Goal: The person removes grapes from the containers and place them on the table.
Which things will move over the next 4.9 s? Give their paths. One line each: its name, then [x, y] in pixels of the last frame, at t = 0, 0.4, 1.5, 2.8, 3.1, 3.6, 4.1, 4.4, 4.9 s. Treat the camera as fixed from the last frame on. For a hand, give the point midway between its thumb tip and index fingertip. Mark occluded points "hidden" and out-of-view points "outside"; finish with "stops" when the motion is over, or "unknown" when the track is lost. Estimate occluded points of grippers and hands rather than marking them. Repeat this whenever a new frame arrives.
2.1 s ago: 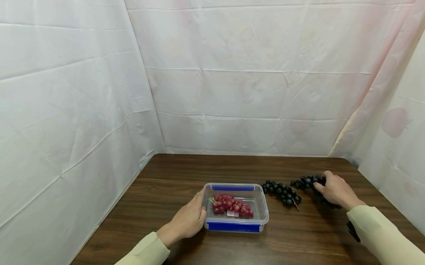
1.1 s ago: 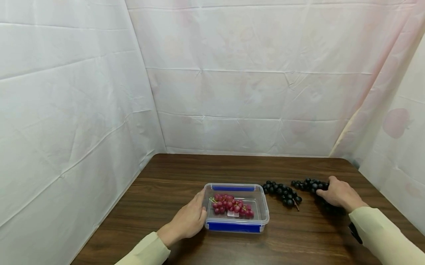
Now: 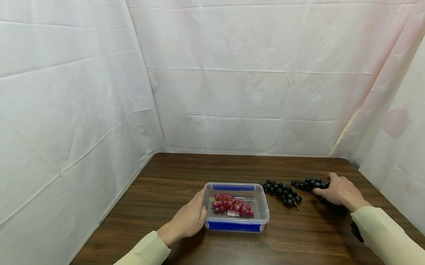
right hand: [323, 184] [318, 180] [291, 180] [267, 188] [261, 190] [251, 195] [244, 197] [242, 198] [238, 202]

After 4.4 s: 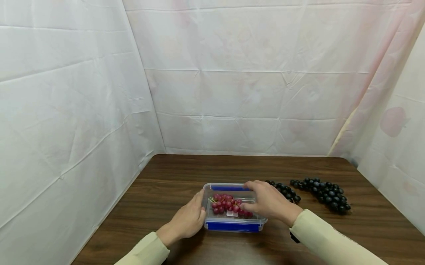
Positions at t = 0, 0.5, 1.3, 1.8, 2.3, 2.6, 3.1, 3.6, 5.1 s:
red grape bunch: [231, 206] [231, 206] [231, 206] [231, 206] [231, 206] [231, 205] [231, 205] [231, 204] [242, 191]
right hand: [240, 198] [237, 202] [233, 205] [233, 205] [232, 207] [231, 207] [230, 210] [233, 211] [241, 197]

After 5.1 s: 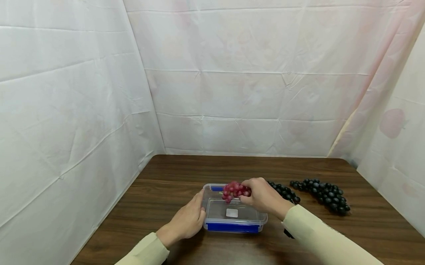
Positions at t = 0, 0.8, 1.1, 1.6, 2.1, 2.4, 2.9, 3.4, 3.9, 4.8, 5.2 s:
red grape bunch: [242, 191] [255, 186] [261, 184] [267, 183] [276, 185] [281, 187] [288, 191] [291, 199] [290, 206] [291, 216] [291, 218]
right hand: [240, 197] [253, 193] [258, 191] [265, 190] [274, 191] [280, 193] [287, 197] [289, 204] [288, 207] [289, 220] [291, 222]

